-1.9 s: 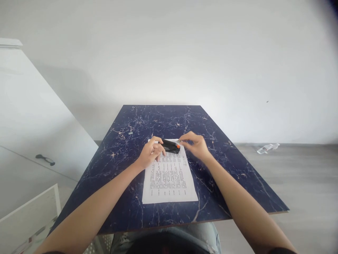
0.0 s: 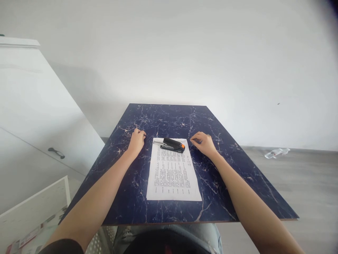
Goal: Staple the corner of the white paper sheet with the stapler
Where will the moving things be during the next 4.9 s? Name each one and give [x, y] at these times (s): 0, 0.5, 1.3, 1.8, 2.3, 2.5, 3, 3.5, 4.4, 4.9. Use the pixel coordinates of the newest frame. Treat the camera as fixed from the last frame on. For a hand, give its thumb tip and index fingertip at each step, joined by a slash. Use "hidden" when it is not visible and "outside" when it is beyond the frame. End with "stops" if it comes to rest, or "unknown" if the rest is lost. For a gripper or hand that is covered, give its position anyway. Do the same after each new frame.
white printed paper sheet: [172, 169] [172, 169] [172, 169] [172, 169] [172, 169] [172, 169] [172, 169] [177, 171] [176, 170] [181, 171]
left hand: [143, 136]/[146, 135] [160, 141]/[159, 141] [160, 143]/[159, 143] [158, 145]/[157, 144] [158, 144]/[158, 140] [161, 145]/[161, 141] [164, 146]/[164, 143] [156, 138]/[154, 143] [150, 139]/[146, 145] [150, 139]/[145, 144]
right hand: [192, 140]/[191, 141] [191, 141]/[190, 143] [190, 143]/[189, 144] [190, 142]/[189, 144] [183, 151]/[183, 148] [183, 153]/[183, 149] [182, 153]/[183, 150] [184, 152]/[185, 149] [182, 154]/[187, 150] [187, 154]/[192, 151]

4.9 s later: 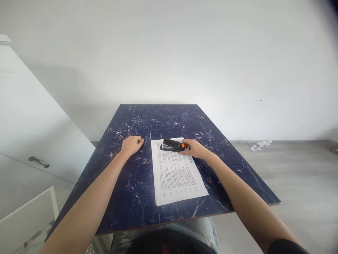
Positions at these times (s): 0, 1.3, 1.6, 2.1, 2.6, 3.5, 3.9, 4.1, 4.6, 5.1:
black stapler with orange button: [173, 145] [212, 149] [212, 149] [209, 147] [191, 143] [137, 148] stops
white printed paper sheet: [175, 170] [216, 172] [216, 172] [215, 173] [194, 167] [132, 176] stops
small silver staple strip: [201, 133] hidden hidden hidden hidden hidden hidden hidden [128, 129] [130, 132]
left hand: [143, 140]/[138, 146] [142, 140]/[138, 146] [142, 140]/[137, 146] [142, 140]/[136, 146] [132, 129]/[132, 136] [107, 128]/[102, 136] [118, 130]/[110, 138] [117, 132]/[109, 140] [110, 130]/[103, 141] [113, 126]/[112, 135]

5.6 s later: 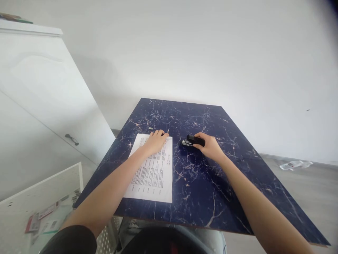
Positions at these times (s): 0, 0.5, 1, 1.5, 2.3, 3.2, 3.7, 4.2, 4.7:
black stapler with orange button: [194, 141] [191, 147] [189, 151] [190, 150] [185, 149] [184, 151] stops
white printed paper sheet: [152, 168] [151, 167] [154, 178] [158, 180] [160, 180] stops
right hand: [195, 144]/[194, 139] [193, 149]/[191, 144] [190, 153]/[187, 148] [188, 151]/[186, 147] [184, 140]/[183, 148] [183, 142]/[183, 150] [183, 143]/[184, 150] stops

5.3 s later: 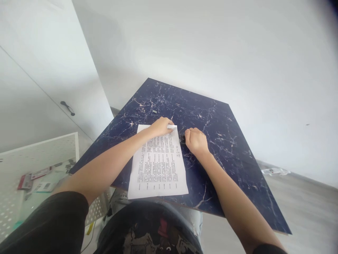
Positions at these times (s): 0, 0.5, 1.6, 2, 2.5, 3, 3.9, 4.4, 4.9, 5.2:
black stapler with orange button: [184, 139] [198, 139] [208, 125] [185, 131] [183, 133] [183, 132] [183, 133] [193, 124] [195, 123] [186, 129]
white printed paper sheet: [157, 161] [159, 160] [184, 154] [187, 156] stops
left hand: [173, 130]/[175, 128] [174, 130]/[176, 126] [182, 139]/[186, 137] [173, 116]/[173, 119] [173, 119]/[171, 124] [175, 120]/[173, 126] [160, 104]/[164, 113] [165, 109]/[172, 115] unknown
right hand: [187, 131]/[186, 139] [203, 127]/[199, 136] [207, 128]/[210, 127] [186, 135]/[188, 131] [197, 129]/[194, 129] [194, 131]/[190, 131] [189, 133]/[187, 130] [199, 132]/[197, 125] [197, 130]/[198, 124] [189, 133]/[190, 128]

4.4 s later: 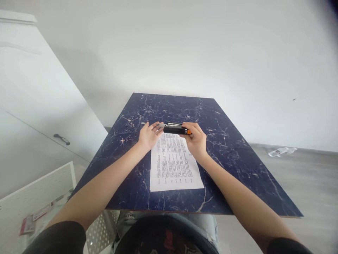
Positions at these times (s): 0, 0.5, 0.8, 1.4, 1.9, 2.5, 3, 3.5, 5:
black stapler with orange button: [176, 128] [179, 126] [174, 133] stops
small silver staple strip: [143, 123] [143, 123] [143, 123] [143, 123] [143, 123] [144, 122] [144, 122] [140, 119] [157, 132]
small silver staple strip: hidden hidden [147, 120] hidden hidden [216, 123] [215, 127] [216, 127] [211, 129]
right hand: [184, 134]/[181, 128] [182, 133]/[183, 126] [177, 137]/[177, 132] [179, 138]/[174, 132] [177, 142]/[171, 140] [216, 124]/[217, 123] [215, 129]/[216, 127] [215, 130]/[215, 126] [216, 132]/[212, 129]

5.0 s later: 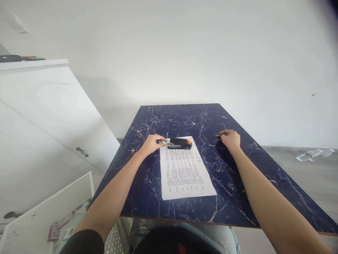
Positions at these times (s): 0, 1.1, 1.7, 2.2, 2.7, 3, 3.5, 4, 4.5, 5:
left hand: [167, 145]/[167, 142] [168, 145]/[168, 143] [168, 145]/[167, 143] [166, 146]/[166, 144] [165, 146]/[165, 144] [160, 145]/[161, 140] [162, 145]/[162, 142] [168, 144]/[168, 141] [170, 144]/[171, 140] [166, 141]/[166, 139]
right hand: [224, 137]/[219, 134] [221, 135]/[218, 135] [221, 136]/[218, 135] [221, 136]/[217, 135] [221, 136]/[218, 135] [213, 132]/[211, 130] [190, 148]/[186, 140] stops

